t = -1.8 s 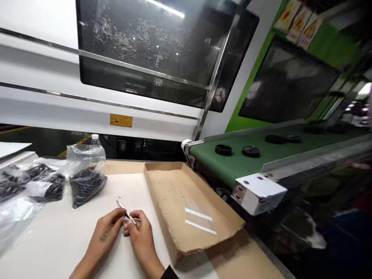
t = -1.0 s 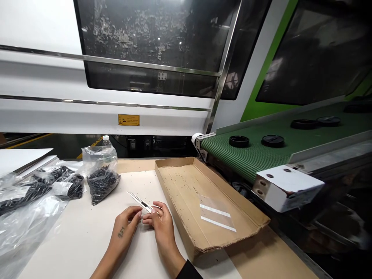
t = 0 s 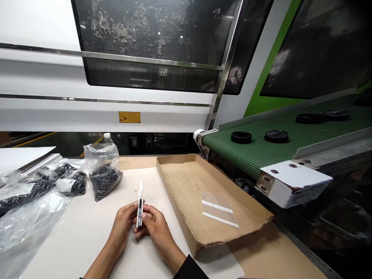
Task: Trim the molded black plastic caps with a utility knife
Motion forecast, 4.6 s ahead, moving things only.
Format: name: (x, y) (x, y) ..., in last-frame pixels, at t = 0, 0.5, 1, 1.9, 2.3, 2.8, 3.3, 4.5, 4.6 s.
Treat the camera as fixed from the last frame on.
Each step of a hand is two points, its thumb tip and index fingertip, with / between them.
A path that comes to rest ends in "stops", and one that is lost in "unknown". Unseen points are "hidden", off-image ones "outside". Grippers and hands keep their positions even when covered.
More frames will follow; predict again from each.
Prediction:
white utility knife: (140, 205) (140, 205) (138, 200) (140, 199) (140, 199) (138, 197) stops
right hand: (141, 210)/(138, 208) (139, 216)/(138, 208) (139, 217)/(136, 210) (141, 213)/(139, 212) (142, 218)/(139, 212) (139, 214)/(137, 211) (140, 214)/(138, 210) (141, 209)/(139, 214) (142, 210)/(139, 214)

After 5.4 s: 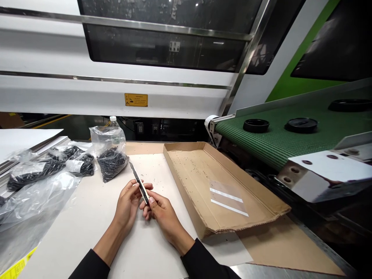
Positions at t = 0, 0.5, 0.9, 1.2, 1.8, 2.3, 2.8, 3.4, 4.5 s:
white utility knife: (140, 185) (137, 188) (137, 191) (136, 192) (137, 189) (137, 189) (138, 188) (138, 186) (137, 185)
right hand: (149, 195)/(140, 192) (148, 197)/(143, 207) (148, 196)/(142, 206) (148, 196)/(141, 205) (147, 197)/(142, 205) (146, 197)/(141, 201) (147, 197)/(140, 199) (144, 199)/(138, 194) (139, 204)/(136, 203)

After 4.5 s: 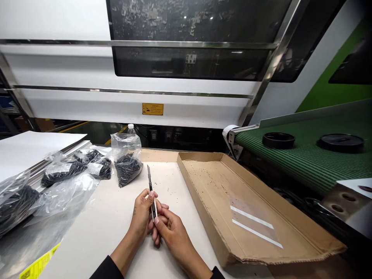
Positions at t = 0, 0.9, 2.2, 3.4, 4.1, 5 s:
white utility knife: (152, 195) (147, 197) (142, 200) (146, 202) (151, 206) (161, 209)
left hand: (154, 190)/(155, 196) (148, 186)/(151, 190) (137, 188)/(142, 193) (149, 206)/(146, 195) (150, 197)/(154, 197) (156, 205)/(164, 199)
right hand: (154, 215)/(150, 213) (150, 220)/(148, 218) (157, 213)/(150, 212) (162, 207)/(155, 212) (163, 211)/(159, 211) (170, 217)/(170, 212)

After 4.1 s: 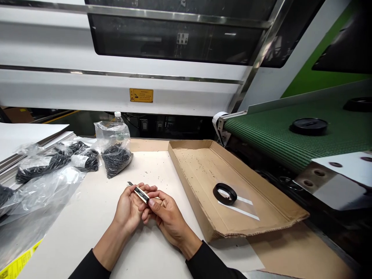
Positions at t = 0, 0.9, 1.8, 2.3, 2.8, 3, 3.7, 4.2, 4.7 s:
white utility knife: (140, 194) (150, 196) (151, 203) (148, 211) (145, 194) (143, 188) (138, 186) (144, 190) (145, 190)
left hand: (139, 185)/(144, 185) (146, 193)/(154, 186) (153, 207)/(145, 208) (154, 199)/(141, 202) (140, 189)/(138, 187) (139, 183)/(145, 187) (139, 182)/(143, 184) (148, 186)/(150, 190) (148, 185)/(149, 193)
right hand: (151, 198)/(149, 199) (158, 203)/(159, 198) (166, 209)/(161, 201) (159, 234)/(155, 213) (163, 209)/(152, 195) (155, 202)/(149, 195) (148, 200)/(146, 201) (147, 207)/(148, 208) (146, 207)/(147, 209)

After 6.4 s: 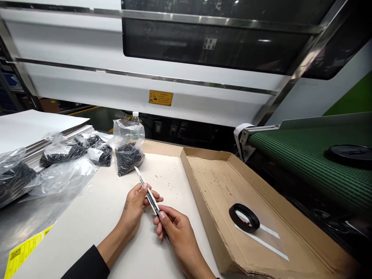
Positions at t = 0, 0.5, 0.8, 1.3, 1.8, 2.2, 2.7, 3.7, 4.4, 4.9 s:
left hand: (147, 184)/(150, 188) (147, 183)/(150, 187) (145, 185)/(149, 187) (149, 191)/(148, 188) (151, 189)/(150, 186) (151, 189)/(149, 185) (150, 187)/(148, 183) (152, 188)/(151, 185) (151, 191)/(149, 186) (153, 193)/(153, 187)
right hand: (160, 209)/(154, 206) (159, 209)/(154, 208) (159, 210)/(154, 208) (160, 210)/(155, 207) (162, 209)/(156, 207) (160, 211)/(155, 207) (160, 210)/(155, 207) (162, 210)/(158, 207) (165, 215)/(162, 206) (164, 214)/(162, 207)

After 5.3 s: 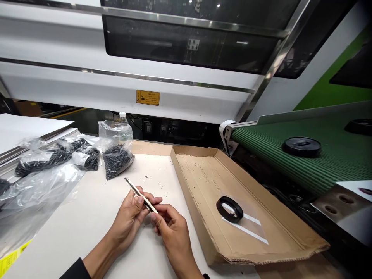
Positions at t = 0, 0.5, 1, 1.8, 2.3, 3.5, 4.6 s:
white utility knife: (142, 197) (140, 194) (178, 198) (234, 203) (162, 200) (159, 191) (159, 187)
black plastic ring cap: (230, 209) hidden hidden (232, 216) (152, 199) (153, 212) (154, 214)
left hand: (143, 194)/(142, 194) (144, 195)/(143, 190) (148, 188)/(154, 196) (146, 197)/(147, 207) (143, 220)/(147, 180) (158, 230)/(158, 197) (157, 232)/(155, 200)

